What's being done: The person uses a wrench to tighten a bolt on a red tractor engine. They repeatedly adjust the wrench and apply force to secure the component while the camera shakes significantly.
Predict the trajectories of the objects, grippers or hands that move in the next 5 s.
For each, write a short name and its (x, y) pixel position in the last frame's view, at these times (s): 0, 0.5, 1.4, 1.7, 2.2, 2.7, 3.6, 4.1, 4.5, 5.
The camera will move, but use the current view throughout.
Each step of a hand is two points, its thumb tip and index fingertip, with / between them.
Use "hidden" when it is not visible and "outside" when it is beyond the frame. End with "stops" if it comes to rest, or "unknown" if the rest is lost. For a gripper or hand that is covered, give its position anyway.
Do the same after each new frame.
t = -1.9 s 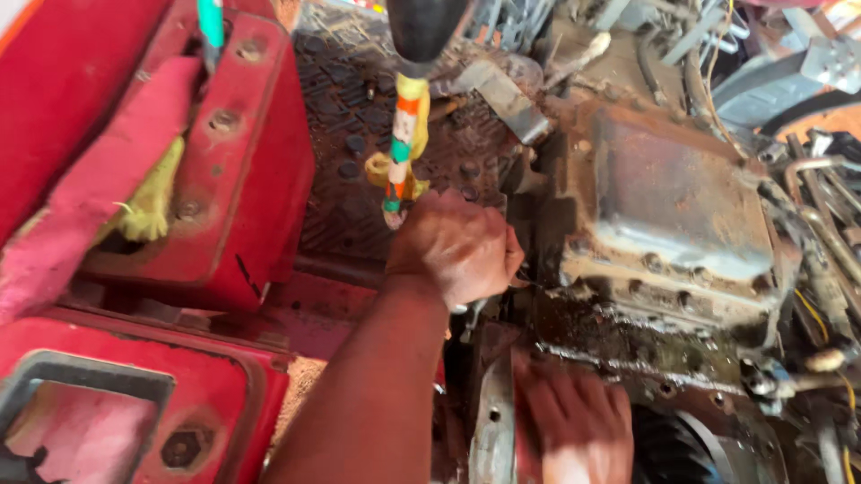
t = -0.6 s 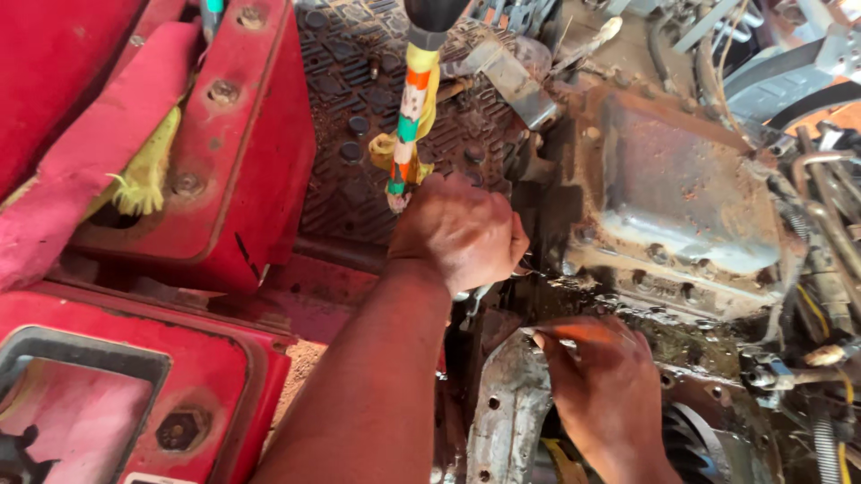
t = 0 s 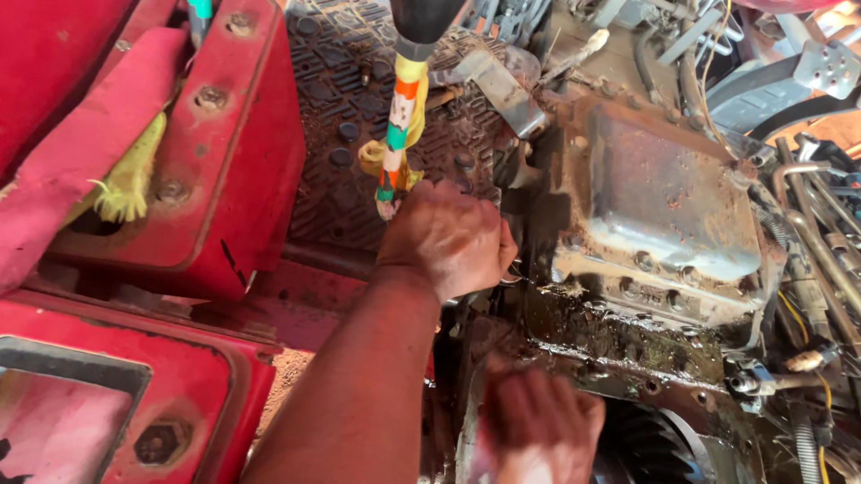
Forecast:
thin flat metal scraper blade: hidden hidden hidden hidden hidden hidden (504, 448) (572, 461) hidden hidden
right hand: (495, 375)/(505, 375) (504, 353)/(510, 345) (509, 377)/(518, 365) (492, 376)/(506, 364) (497, 373)/(511, 366) (500, 376)/(513, 371) (507, 445)/(517, 432) (547, 416)/(554, 422) (494, 400)/(498, 382) (480, 414)/(484, 393)

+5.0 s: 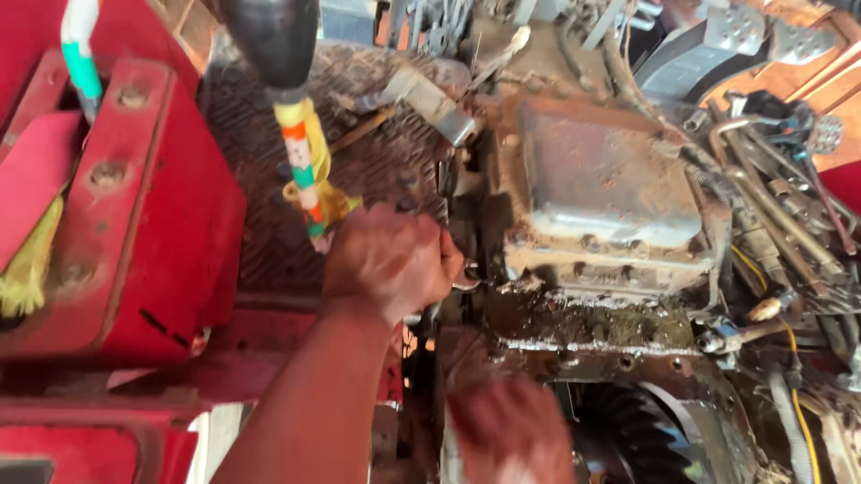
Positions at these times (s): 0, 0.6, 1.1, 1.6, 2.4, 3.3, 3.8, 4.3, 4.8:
right hand: (458, 420)/(457, 398) (500, 453)/(507, 439) (530, 456)/(526, 427) (529, 442)/(516, 408) (520, 444)/(518, 412) (517, 410)/(510, 398) (511, 410)/(504, 382) (520, 411)/(517, 400) (526, 408)/(521, 401)

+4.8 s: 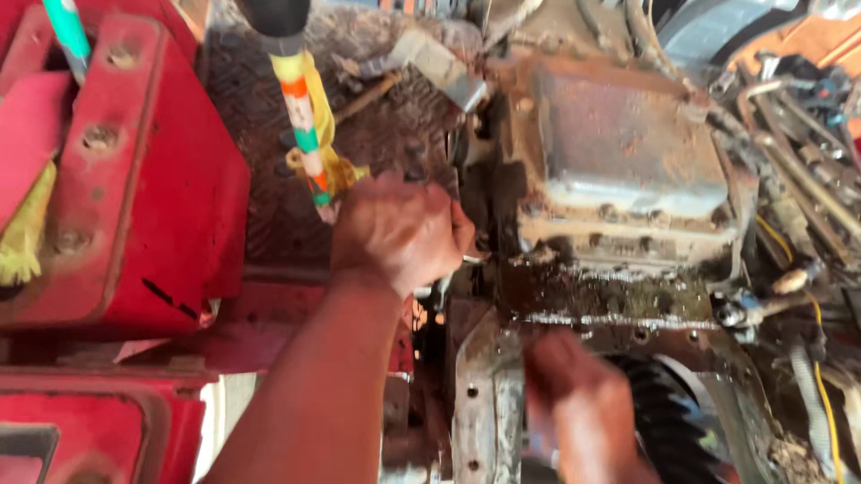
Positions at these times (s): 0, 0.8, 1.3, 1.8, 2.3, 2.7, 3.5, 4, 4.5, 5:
thin flat metal scraper blade: hidden (534, 458) (535, 462) (481, 461) hidden hidden hidden (503, 434) (534, 437) (556, 434)
right hand: (532, 389)/(527, 383) (535, 373)/(527, 373) (514, 382)/(520, 378) (462, 442)/(478, 440) (532, 401)/(537, 385) (524, 377)/(520, 368) (499, 371)/(498, 342) (474, 410)/(472, 387) (504, 404)/(502, 383) (526, 399)/(538, 393)

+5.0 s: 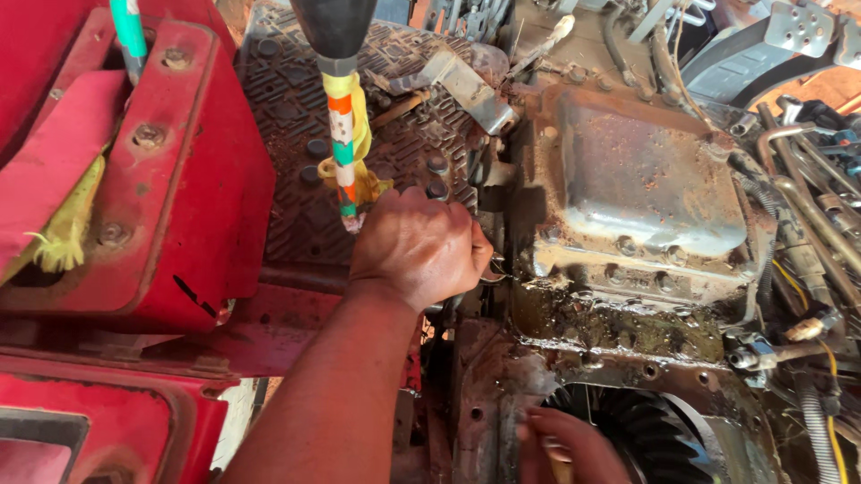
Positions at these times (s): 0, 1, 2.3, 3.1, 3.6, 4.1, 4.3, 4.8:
thin flat metal scraper blade: (556, 454) (559, 423) (487, 429) (546, 430) (558, 425) (511, 353) (511, 348) (482, 388)
right hand: (528, 417)/(540, 412) (589, 458)/(550, 439) (474, 435)/(486, 399) (564, 476)/(535, 428) (570, 479)/(538, 435) (529, 401)/(523, 359) (496, 358)/(504, 323) (507, 422)/(488, 394)

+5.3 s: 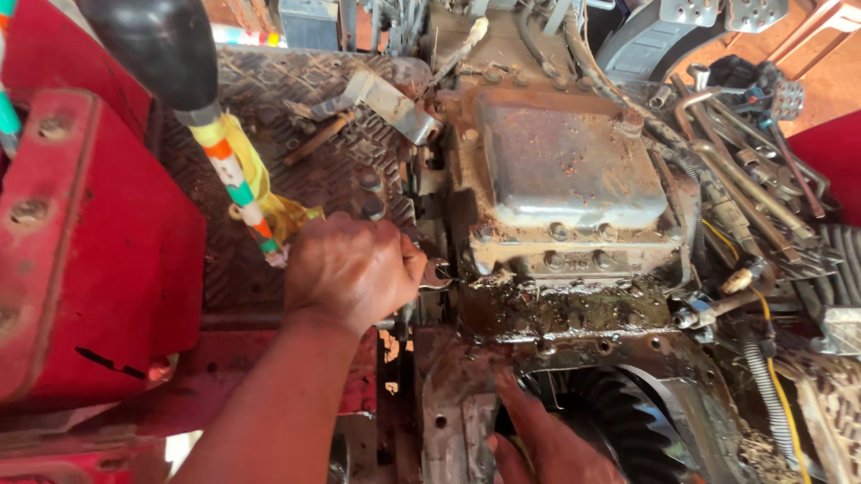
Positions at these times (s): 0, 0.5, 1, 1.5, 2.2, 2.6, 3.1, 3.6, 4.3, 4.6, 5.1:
thin flat metal scraper blade: (503, 383) (492, 372) (479, 366) (481, 368) (481, 366) (470, 355) (474, 354) (474, 377) (479, 356) (501, 388) (501, 352)
left hand: (404, 239)/(380, 253) (404, 239)/(375, 257) (405, 242)/(378, 259) (404, 238)/(372, 260) (401, 235)/(372, 254) (398, 236)/(370, 252) (398, 237)/(363, 258) (398, 237)/(369, 256) (401, 245)/(366, 264) (399, 239)/(370, 256) (381, 258)/(367, 262)
right hand: (501, 443)/(509, 378) (505, 411)/(505, 357) (494, 389)/(487, 354) (477, 371)/(479, 346) (496, 376)/(495, 354) (481, 375)/(477, 360) (487, 376)/(487, 357) (486, 397)/(482, 366) (491, 375)/(488, 356) (499, 404)/(503, 389) (512, 364)/(515, 353)

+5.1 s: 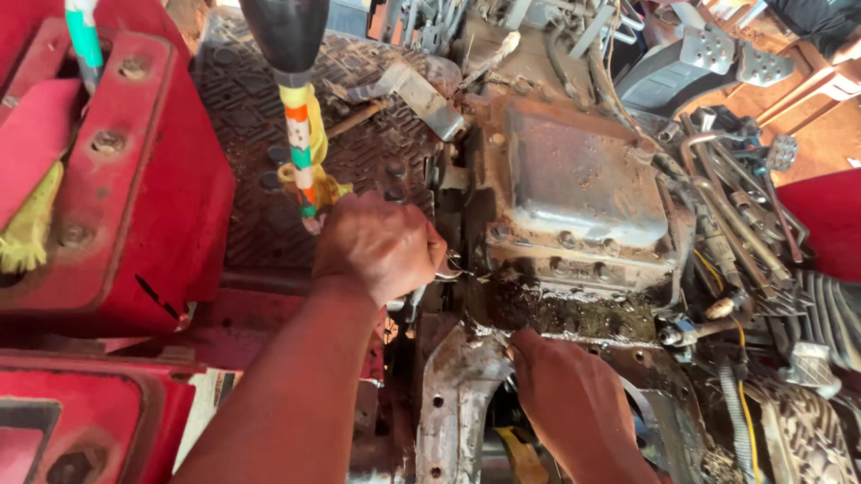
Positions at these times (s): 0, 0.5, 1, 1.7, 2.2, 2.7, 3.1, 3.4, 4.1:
thin flat metal scraper blade: (507, 346) (496, 328) (540, 313) (510, 299) (502, 298) (498, 289) (494, 300) (495, 299) (510, 320)
left hand: (409, 245)/(395, 247) (427, 232)/(399, 248) stops
right hand: (518, 357)/(520, 348) (513, 345)/(511, 327) (564, 324)/(532, 301) (533, 313)/(518, 299) (503, 300)/(501, 282) (514, 314)/(505, 291) (512, 317)/(493, 293) (504, 316)/(496, 290) (523, 331)/(507, 306)

